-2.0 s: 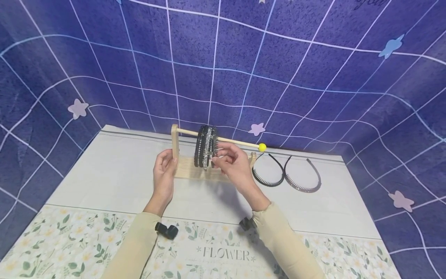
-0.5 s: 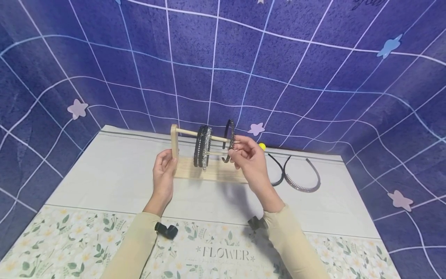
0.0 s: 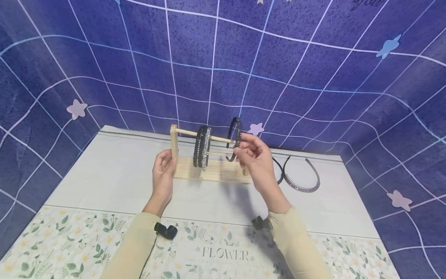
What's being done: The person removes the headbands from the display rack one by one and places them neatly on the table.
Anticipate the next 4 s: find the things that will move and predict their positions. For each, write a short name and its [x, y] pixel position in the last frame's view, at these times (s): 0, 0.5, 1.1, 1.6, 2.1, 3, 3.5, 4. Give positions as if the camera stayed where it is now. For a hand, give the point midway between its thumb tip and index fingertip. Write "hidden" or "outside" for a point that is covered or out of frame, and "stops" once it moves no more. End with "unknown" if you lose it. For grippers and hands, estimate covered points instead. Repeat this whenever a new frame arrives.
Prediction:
dark studded toothed headband: [235, 139] [242, 136] [255, 133] [264, 132] [273, 133] [296, 145] [306, 150] [312, 156]
right hand: [232, 143] [240, 141] [253, 138] [264, 137] [271, 139] [290, 155] [304, 161] [312, 169]

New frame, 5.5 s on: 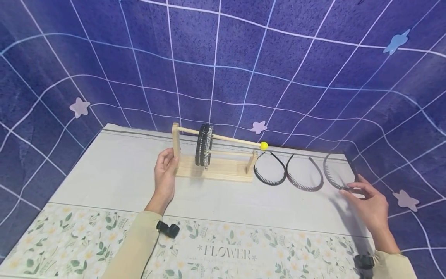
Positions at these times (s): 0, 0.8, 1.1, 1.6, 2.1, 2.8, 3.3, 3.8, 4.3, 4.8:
dark studded toothed headband: [339, 172] [344, 180] stops
right hand: [340, 188] [349, 196] [351, 197] [348, 197] [348, 196] [353, 195] [361, 189] [343, 180] [314, 176] [286, 175]

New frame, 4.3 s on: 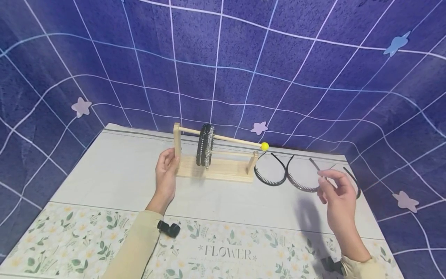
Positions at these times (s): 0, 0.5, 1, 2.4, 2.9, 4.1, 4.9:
silver rhinestone headband: [210, 146] [210, 146] [210, 146] [210, 146] [210, 146] [211, 144] [221, 141]
right hand: [315, 177] [287, 175] [257, 172] [220, 159] [210, 155] [205, 156] [218, 147]

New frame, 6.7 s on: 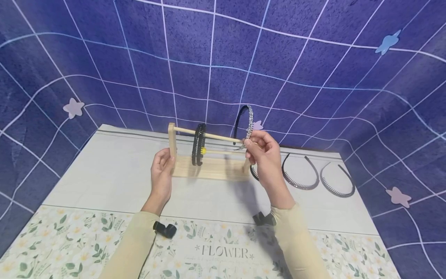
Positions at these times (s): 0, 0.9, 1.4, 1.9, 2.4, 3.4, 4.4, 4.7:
silver rhinestone headband: [244, 126] [261, 126] [269, 130] [276, 138] [281, 146] [288, 162] [277, 184] [273, 192]
right hand: [242, 139] [259, 137] [266, 140] [271, 149] [279, 158] [288, 180] [284, 202] [282, 209]

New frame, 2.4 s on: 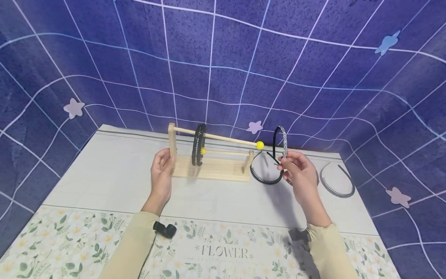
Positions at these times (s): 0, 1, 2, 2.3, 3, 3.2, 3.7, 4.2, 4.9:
silver rhinestone headband: [281, 146] [287, 163] [277, 184] [273, 192] [269, 205] [268, 207] stops
right hand: [279, 158] [288, 180] [284, 202] [281, 209] [278, 221] [278, 223] [278, 225] [277, 225] [278, 209]

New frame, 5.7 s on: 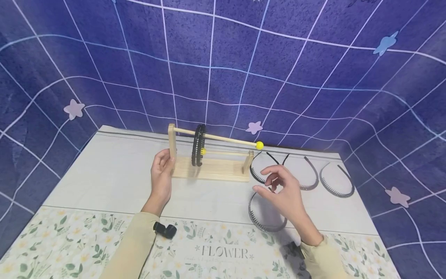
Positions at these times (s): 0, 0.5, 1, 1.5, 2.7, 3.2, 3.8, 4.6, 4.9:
black ridged headband: [201, 145] [201, 145] [201, 145] [201, 145] [201, 144] [205, 143] [213, 140] [223, 134] [226, 133]
right hand: [254, 181] [237, 173] [220, 168] [205, 162] [194, 154] [197, 153] [209, 148] [220, 143] [223, 142]

